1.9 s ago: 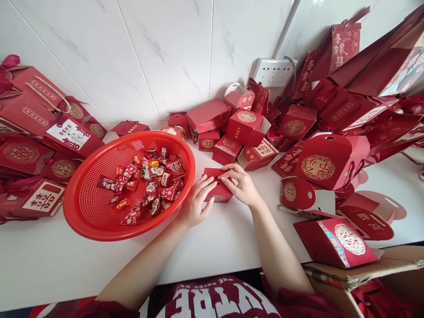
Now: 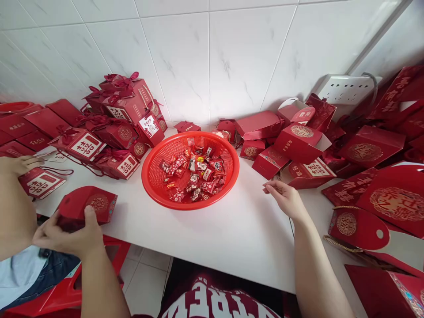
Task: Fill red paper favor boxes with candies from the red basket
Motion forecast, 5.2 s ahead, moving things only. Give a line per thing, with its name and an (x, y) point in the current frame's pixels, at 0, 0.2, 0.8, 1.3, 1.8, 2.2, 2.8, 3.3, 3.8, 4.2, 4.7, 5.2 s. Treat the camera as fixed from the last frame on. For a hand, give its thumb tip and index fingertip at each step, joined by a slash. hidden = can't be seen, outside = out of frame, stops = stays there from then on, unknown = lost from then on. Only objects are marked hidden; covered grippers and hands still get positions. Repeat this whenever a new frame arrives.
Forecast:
red favor box with dark red cord: hidden (93, 191) (110, 179) stops
red plastic basket: (191, 169) (191, 169) (191, 169) (188, 168) (182, 164) (177, 161) (177, 162) (174, 160) (176, 159) (179, 163) (188, 167) (187, 168)
large red favor box with gold emblem: (394, 200) (394, 200) (394, 200) (394, 200) (394, 200) (394, 200) (394, 200) (394, 200) (364, 167) (375, 183) stops
right hand: (268, 186)/(265, 187) (267, 186)/(265, 187) (265, 187)/(262, 189) (264, 188)/(261, 190) (262, 188)/(260, 191) (259, 185)/(256, 187) (280, 159)/(279, 155) (344, 164)/(343, 157) (362, 181)/(390, 179) (326, 177)/(319, 171) unknown

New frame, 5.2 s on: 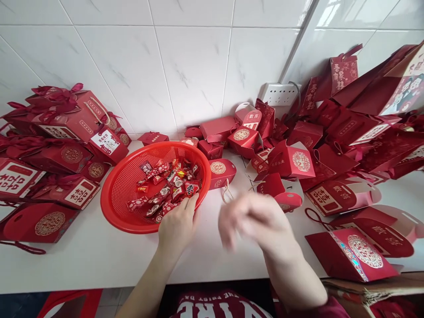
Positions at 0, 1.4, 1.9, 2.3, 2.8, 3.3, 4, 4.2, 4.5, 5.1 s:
red favor box with gold cord: (221, 172) (242, 236) (241, 238) (241, 240) (230, 221) (223, 230) (227, 220) (230, 222) (228, 212) (228, 211)
left hand: (196, 208)/(197, 196) (220, 278)/(198, 199) unknown
right hand: (226, 195)/(215, 195) (282, 243)/(285, 172) unknown

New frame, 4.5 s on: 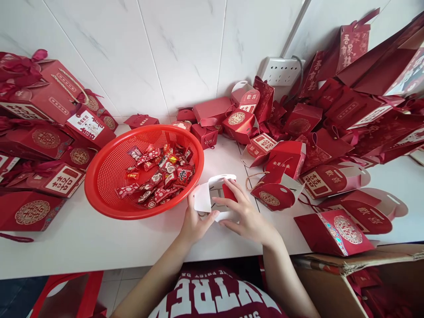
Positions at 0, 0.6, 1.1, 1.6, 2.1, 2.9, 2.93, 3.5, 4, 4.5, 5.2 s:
red favor box with gold cord: (219, 198) (219, 197) (219, 194) (218, 198) (220, 198) (218, 197) (219, 198) (219, 197) (221, 195) (223, 194) (226, 193)
red wrapped candy packet: hidden hidden hidden hidden hidden hidden hidden (151, 177) (179, 174) (188, 176) (226, 189)
left hand: (216, 211)/(201, 187) (216, 212)/(214, 201) (216, 211)/(212, 197) (202, 233)/(205, 209) (122, 167)/(120, 162) (151, 192)/(147, 190) (151, 191)/(147, 190) (156, 178)/(158, 172) (189, 180)/(187, 179) (200, 185)/(195, 200) (216, 189)/(220, 183)
right hand: (223, 221)/(215, 202) (231, 200)/(231, 193) (241, 194)/(235, 183) (224, 210)/(222, 204) (230, 207)/(226, 206) (229, 206)/(225, 206) (229, 207)/(226, 206) (232, 206)/(226, 207) (234, 202)/(245, 180) (236, 200)/(244, 180) (237, 199)/(245, 179)

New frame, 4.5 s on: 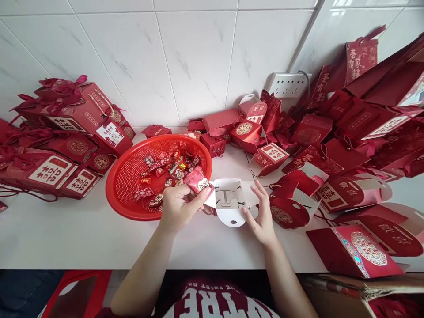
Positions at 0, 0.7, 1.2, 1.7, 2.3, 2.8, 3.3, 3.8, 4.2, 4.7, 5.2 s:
red wrapped candy packet: (197, 181) (235, 195) (224, 199) stops
small red wrapped candy: hidden hidden hidden hidden hidden hidden hidden (161, 168) (172, 161) (230, 193) (230, 193)
left hand: (209, 190)/(204, 203) (224, 195)/(228, 190) (176, 160)/(176, 154) (152, 181)/(151, 174) (158, 179)/(154, 178) (155, 185)/(154, 178) (153, 185)/(155, 181) (163, 173)/(167, 167) (172, 166)/(176, 158) (229, 196)/(239, 178) (190, 188)/(195, 178)

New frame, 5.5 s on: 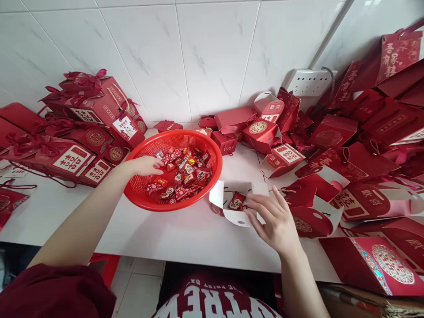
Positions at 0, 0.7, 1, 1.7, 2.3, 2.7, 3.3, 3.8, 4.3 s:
red favor box with gold cord: (237, 202) (233, 196) (232, 195) (238, 194) (241, 193) (240, 193) (240, 192) (240, 193) (244, 194)
red and white wrapped candy: hidden hidden hidden hidden hidden hidden (187, 175) (225, 178) (249, 188)
left hand: (165, 175)/(165, 167) (157, 186)/(164, 176) (170, 174)/(174, 165) (177, 201)/(178, 192) (187, 175)/(173, 177) (181, 169)/(181, 160) (194, 176)/(190, 174) (223, 183)/(224, 172) (243, 190)/(253, 183)
right hand: (247, 213)/(246, 206) (224, 212)/(226, 211) (224, 210)/(225, 207) (251, 200)/(250, 194) (256, 196)/(266, 183) stops

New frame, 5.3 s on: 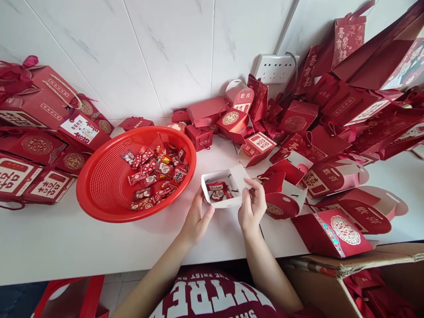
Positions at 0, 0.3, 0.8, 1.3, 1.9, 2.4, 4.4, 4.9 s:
red favor box with gold cord: (223, 188) (222, 180) (218, 181) (213, 186) (214, 187) (217, 189) outside hidden
left hand: (213, 204)/(213, 186) (209, 183)/(210, 170) (212, 197)/(218, 182) (216, 205)/(211, 202) (214, 200)/(211, 201) (211, 194)/(209, 174) (22, 238)/outside unknown
right hand: (247, 189)/(245, 180) (234, 188)/(243, 173) (232, 192)/(223, 190) (224, 200)/(221, 198) (221, 199)/(218, 195) (225, 192)/(226, 174) (235, 195)/(234, 193) (255, 197)/(253, 193)

